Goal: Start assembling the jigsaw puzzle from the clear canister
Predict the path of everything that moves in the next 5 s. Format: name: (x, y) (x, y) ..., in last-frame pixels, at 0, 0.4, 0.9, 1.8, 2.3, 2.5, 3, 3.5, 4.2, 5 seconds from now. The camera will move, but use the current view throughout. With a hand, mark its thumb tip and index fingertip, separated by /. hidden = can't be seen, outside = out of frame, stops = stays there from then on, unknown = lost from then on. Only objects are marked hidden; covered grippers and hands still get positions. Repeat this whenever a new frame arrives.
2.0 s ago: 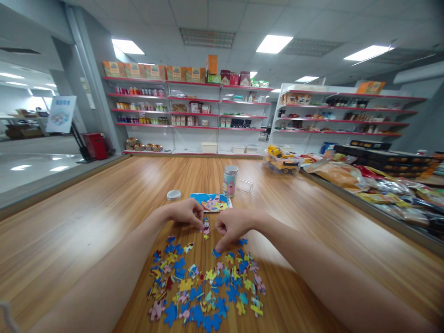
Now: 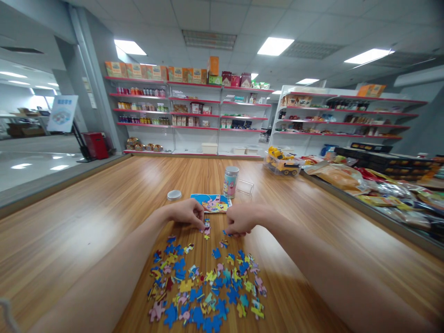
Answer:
blue jigsaw piece: (225, 233) (226, 232) (247, 246) (249, 248) stops
blue and pink jigsaw piece: hidden hidden hidden hidden (231, 244) (222, 232) (219, 226) stops
left hand: (206, 231)/(200, 227) (206, 231)/(200, 227) (206, 230)/(199, 227) (206, 231)/(199, 227) (206, 231)/(200, 227) (207, 225)/(200, 225) (207, 227)/(200, 226) (208, 229)/(200, 225) (209, 226)/(200, 224) (208, 211)/(197, 218)
right hand: (229, 234)/(241, 238) (234, 240)/(227, 230) (256, 270)/(258, 250) (251, 275)/(250, 254) (232, 260)/(240, 247) (223, 235)/(228, 232) (224, 228)/(215, 223) (221, 231)/(219, 225) (221, 228)/(215, 224) (225, 204)/(224, 205)

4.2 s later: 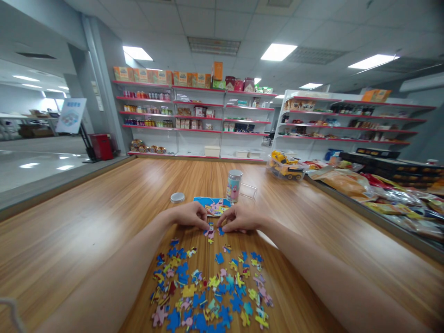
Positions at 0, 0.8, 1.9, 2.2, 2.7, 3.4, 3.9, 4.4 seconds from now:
left hand: (212, 230)/(202, 228) (211, 214)/(200, 221) (210, 231)/(213, 224) (210, 231)/(213, 223) (210, 231)/(213, 223) (211, 231)/(214, 223) (209, 231)/(213, 225) (208, 231)/(212, 228)
right hand: (224, 232)/(217, 228) (228, 208)/(227, 209) (221, 231)/(219, 228) (221, 231)/(218, 227) (220, 231)/(218, 227) (220, 230)/(216, 228) (224, 227)/(217, 230) (226, 226)/(217, 230)

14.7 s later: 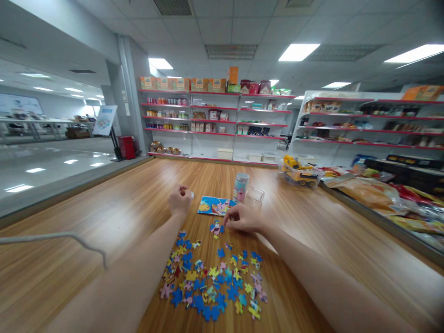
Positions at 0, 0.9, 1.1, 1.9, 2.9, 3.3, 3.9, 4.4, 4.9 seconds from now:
pink and red jigsaw piece: hidden hidden hidden (208, 277) (220, 211) (220, 213) (218, 217) (219, 228) (218, 231)
left hand: (188, 190)/(188, 190) (220, 214)/(215, 218) (216, 205)/(220, 209) (220, 228)/(221, 228) (220, 214)/(217, 220) (221, 217)/(218, 222) (216, 225)/(213, 227) (216, 225)/(212, 227) (217, 230)/(220, 226)
right hand: (229, 227)/(225, 228) (212, 269)/(211, 262) (205, 287)/(200, 273) (210, 281)/(206, 270) (220, 215)/(220, 216) (219, 210)/(222, 216) (219, 212)/(222, 218) (223, 232)/(223, 233) (221, 234)/(222, 233)

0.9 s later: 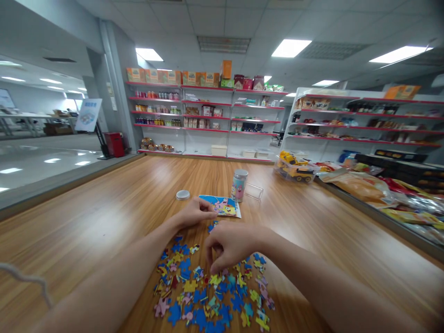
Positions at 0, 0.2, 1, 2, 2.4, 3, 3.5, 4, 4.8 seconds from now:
pink and red jigsaw piece: hidden hidden (208, 285) (218, 210) (218, 212) (216, 216) (217, 228) stops
left hand: (218, 213)/(212, 217) (213, 203)/(217, 207) (218, 228)/(219, 227) (218, 213)/(215, 219) (220, 217)/(216, 222) (214, 224)/(210, 227) (213, 225)/(209, 227) (215, 230)/(218, 226) (216, 232)/(217, 225)
right hand: (212, 275)/(210, 267) (205, 297)/(198, 281) (210, 289)/(205, 277) (218, 215)/(218, 215) (218, 209)/(220, 215) (218, 211)/(220, 217) (222, 232)/(222, 233) stops

